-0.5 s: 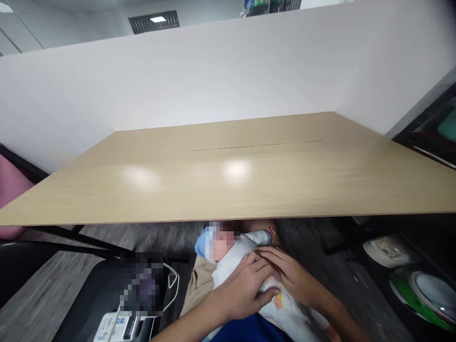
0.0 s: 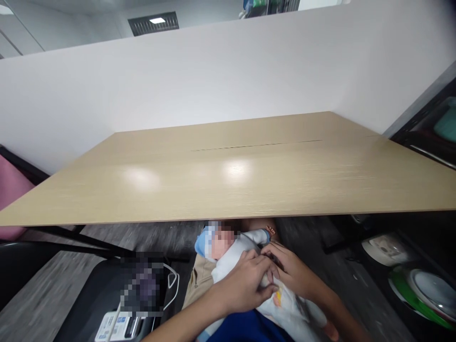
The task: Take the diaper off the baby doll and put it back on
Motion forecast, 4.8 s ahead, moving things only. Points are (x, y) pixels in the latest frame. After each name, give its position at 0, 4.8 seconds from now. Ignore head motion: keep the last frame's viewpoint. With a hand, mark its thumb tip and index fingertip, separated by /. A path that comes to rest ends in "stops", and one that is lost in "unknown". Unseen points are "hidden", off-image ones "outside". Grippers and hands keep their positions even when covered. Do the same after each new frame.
baby doll in white outfit: (253, 272) (253, 304)
right hand: (266, 260)/(262, 262) (280, 267)/(261, 238)

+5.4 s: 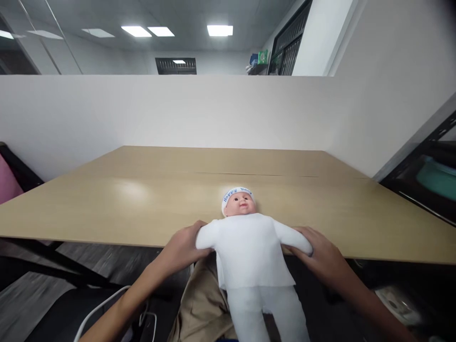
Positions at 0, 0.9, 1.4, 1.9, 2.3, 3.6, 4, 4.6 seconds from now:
baby doll in white outfit: (255, 271) (239, 191) (237, 173) (235, 172) stops
white diaper with orange print: hidden hidden hidden hidden (267, 262) hidden hidden (238, 242)
left hand: (211, 249)/(209, 231) (213, 181)/(205, 175) (207, 169)/(202, 165) (207, 171)/(201, 166) (208, 177)/(215, 179) unknown
right hand: (290, 242)/(288, 236) (263, 184)/(261, 179) (256, 171)/(261, 168) unknown

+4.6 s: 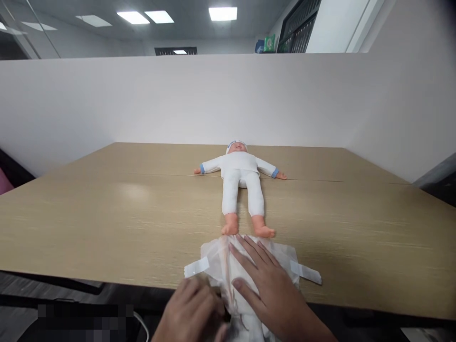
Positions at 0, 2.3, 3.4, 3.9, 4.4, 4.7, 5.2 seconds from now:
baby doll in white outfit: (240, 172) (239, 167) (237, 168) (237, 168) (238, 184) (239, 187) (238, 190)
white diaper with orange print: (246, 280) (242, 198) (240, 201) (238, 171) (238, 194) (238, 197) (240, 200)
left hand: (213, 298)/(220, 294) (243, 192)/(248, 178) (226, 210)/(227, 207) (230, 156)/(228, 160) (227, 173)/(225, 181) (223, 161)/(223, 167) (261, 191)/(256, 182)

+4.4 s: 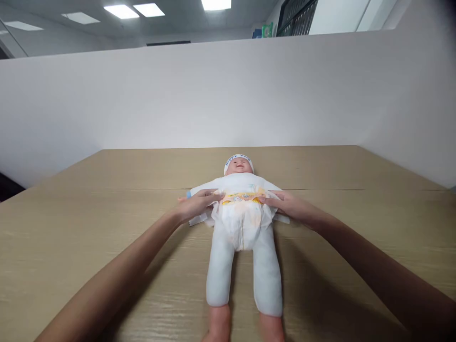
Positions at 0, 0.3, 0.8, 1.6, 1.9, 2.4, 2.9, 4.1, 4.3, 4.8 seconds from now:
white diaper with orange print: (242, 219) (242, 217) (245, 222) (242, 224) (243, 224) (238, 223) (238, 229) (244, 227) stops
left hand: (228, 193)/(226, 200) (222, 180)/(222, 184) (272, 216)/(265, 201) (270, 220)/(260, 196) (262, 221)/(259, 184) (205, 215)/(197, 212) (214, 201)/(206, 213) (236, 261)/(230, 255) (243, 252)/(230, 251) (236, 248)/(233, 249)

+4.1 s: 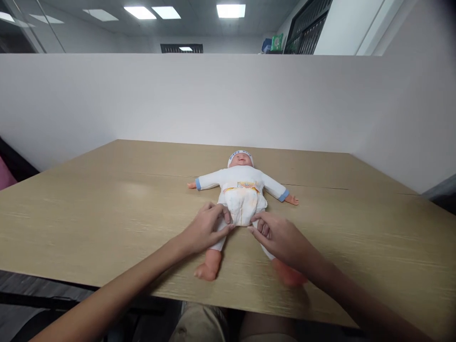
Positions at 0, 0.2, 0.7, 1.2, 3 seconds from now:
baby doll in white outfit: (242, 192) (242, 192) (242, 192) (242, 192) (312, 273)
white diaper with orange print: (242, 203) (241, 202) (241, 202) (241, 203) (340, 308)
left hand: (234, 226)/(229, 223) (239, 222)/(229, 221) (234, 219)/(232, 220) (232, 218)/(224, 209) (234, 255)/(220, 239)
right hand: (251, 229)/(252, 231) (247, 223)/(253, 227) (246, 230)/(244, 223) (250, 219)/(258, 215) unknown

